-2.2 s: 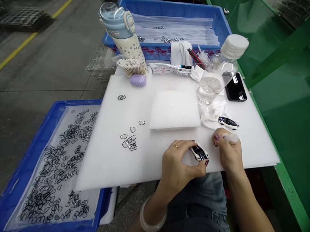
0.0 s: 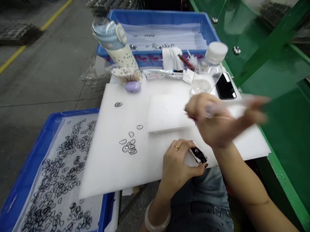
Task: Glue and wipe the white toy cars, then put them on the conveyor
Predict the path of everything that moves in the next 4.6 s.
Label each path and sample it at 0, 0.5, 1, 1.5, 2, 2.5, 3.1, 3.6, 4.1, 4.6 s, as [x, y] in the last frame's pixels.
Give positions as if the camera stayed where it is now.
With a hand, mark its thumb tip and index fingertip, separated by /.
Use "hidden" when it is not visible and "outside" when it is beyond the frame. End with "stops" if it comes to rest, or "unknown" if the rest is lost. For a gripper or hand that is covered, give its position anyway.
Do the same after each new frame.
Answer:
white and black toy car: [198, 155] [195, 156] [195, 155] [196, 154] [193, 152] [192, 149] [191, 144] stops
white and black toy car: [222, 120] [222, 120] [222, 120] [222, 120] [231, 120] [238, 116] stops
clear glue syringe: [218, 110] [180, 104] stops
white wiping cloth: [208, 111] [208, 111] [208, 111] [208, 111] [208, 111] [202, 116] [222, 158] [212, 171] [210, 159] [221, 179]
left hand: [200, 161]/[196, 149] [191, 160]/[198, 150] [190, 158]/[197, 149] [191, 158]/[199, 149] [189, 158]/[198, 150] [189, 157]/[196, 141] [215, 158]/[214, 153] [227, 160]/[216, 160] [217, 158]/[209, 161] [223, 182]/[221, 171]
right hand: [186, 98]/[185, 121] [237, 87]/[242, 81] [233, 92]/[234, 82] [239, 92]/[237, 84] [235, 125]/[235, 110] [210, 112]/[201, 111] [232, 142]/[237, 149] [236, 160]/[226, 162] [223, 147]/[215, 151] [222, 167]/[220, 174]

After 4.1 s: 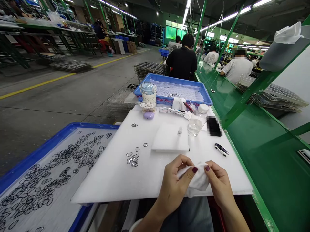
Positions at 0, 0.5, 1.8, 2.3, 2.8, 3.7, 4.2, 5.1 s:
white wiping cloth: [196, 179] [203, 196] [207, 108] [220, 117] [231, 125] [228, 129] [226, 132] [225, 135]
clear plastic bottle with white cap: [198, 121] [198, 121] [198, 122] [218, 114] [238, 107] [200, 119] stops
small black-rimmed car window piece: hidden hidden hidden hidden hidden hidden [157, 171] [173, 173]
left hand: [197, 166]/[193, 171] [200, 184]/[202, 182] [173, 189]/[176, 187] [133, 164]/[138, 159] [134, 166]/[138, 166] [154, 173]/[156, 172] [160, 169]/[157, 168] [174, 172]/[170, 171]
right hand: [205, 167]/[200, 172] [202, 179]/[201, 189] [199, 111]/[204, 103] unknown

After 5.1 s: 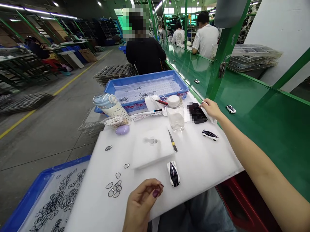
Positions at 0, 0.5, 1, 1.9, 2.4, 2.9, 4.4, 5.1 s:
white and black toy car: [173, 173] [173, 173] [173, 173] [173, 173] [172, 171] [172, 173] [175, 178] [194, 163]
white wiping cloth: [211, 117] [217, 110] [209, 125] [186, 166] [183, 171] [184, 171] [185, 176] [197, 143]
small black-rimmed car window piece: [159, 188] [159, 192] [162, 188] [167, 185] [174, 177] hidden hidden hidden
left hand: [158, 189]/[158, 186] [157, 192]/[159, 189] [160, 190]/[165, 185] [170, 186]/[168, 182] [174, 178]/[174, 172] [170, 178]/[172, 171] [174, 180]/[178, 172] [168, 183]/[168, 165]
right hand: [203, 104]/[202, 106] [210, 91]/[208, 95] unknown

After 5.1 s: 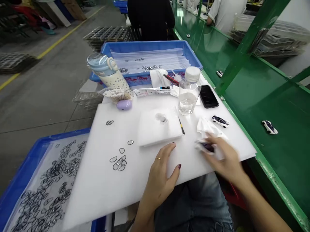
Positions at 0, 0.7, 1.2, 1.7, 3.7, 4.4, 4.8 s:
white and black toy car: [206, 147] [271, 152] stops
white and black toy car: [269, 127] [221, 132] [180, 170] [181, 163] [182, 163] [178, 156] [178, 155]
clear glue syringe: [161, 118] [161, 118] [166, 125] hidden [209, 156] [174, 121] [174, 121]
left hand: [175, 163]/[177, 146] [180, 165]/[179, 147] [186, 182]/[187, 161] [185, 168]/[182, 154] [186, 167]/[182, 156] [179, 165]/[178, 149] [114, 170]/[109, 163]
right hand: [209, 149]/[211, 133] [229, 136]/[228, 126] [163, 127]/[163, 126] unknown

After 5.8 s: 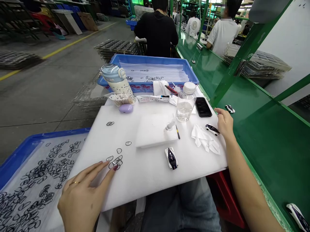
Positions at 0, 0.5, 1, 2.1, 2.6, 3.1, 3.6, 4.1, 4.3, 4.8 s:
white wiping cloth: [205, 139] [205, 139] [204, 139] [235, 154] [211, 162] [216, 153] [171, 170] [172, 173] [194, 152] [183, 158]
small black-rimmed car window piece: hidden [111, 168] [145, 165] [147, 167] [147, 164] [161, 167] [161, 170] [165, 168] [169, 165] [172, 162]
left hand: [110, 167]/[108, 165] [108, 167]/[110, 168] [140, 167]/[144, 162] [136, 169]/[147, 163] [143, 162]/[148, 163] [161, 165]/[166, 163] [163, 169]/[164, 169] [164, 168]/[165, 168] [172, 166]/[170, 162] [173, 161]/[173, 158]
right hand: [220, 115]/[214, 109] [217, 118]/[214, 119] [201, 127]/[200, 128] [244, 138]/[242, 147] [214, 144]/[219, 148] [219, 147]/[222, 158] [169, 174]/[166, 175] [172, 176]/[171, 177] [190, 153]/[187, 155] [177, 157]/[176, 158]

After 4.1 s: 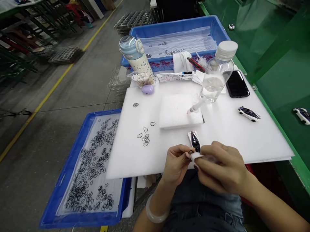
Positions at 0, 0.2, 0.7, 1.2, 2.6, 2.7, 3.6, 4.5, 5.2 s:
white and black toy car: [194, 141] [194, 141] [194, 139] [195, 141] [199, 145] [199, 146] outside outside outside
white and black toy car: [301, 115] [301, 115] [301, 115] [301, 115] [301, 115] [301, 115] [301, 115] [193, 153] [196, 147]
clear glue syringe: [196, 107] [196, 107] [196, 107] [196, 107] [196, 107] [196, 107] [196, 107] [196, 107] [204, 101]
white wiping cloth: [196, 157] [223, 139] [207, 142] [207, 143] [229, 125] stops
small black-rimmed car window piece: [191, 153] [194, 149] [197, 146] hidden hidden hidden hidden hidden hidden
left hand: [190, 153]/[190, 152] [197, 151]/[194, 146] [197, 146]/[197, 142] [192, 146]/[194, 139] [195, 146]/[197, 139] [193, 146]/[197, 138] [195, 152]/[197, 142] [189, 163]/[197, 148] [197, 151]/[198, 140]
right hand: [199, 163]/[197, 163] [220, 140]/[217, 142] [202, 142]/[200, 143] [201, 142]/[200, 143] [225, 132]/[221, 127] [214, 133]/[213, 121] outside [251, 98]/[250, 86] [197, 109]/[192, 110]

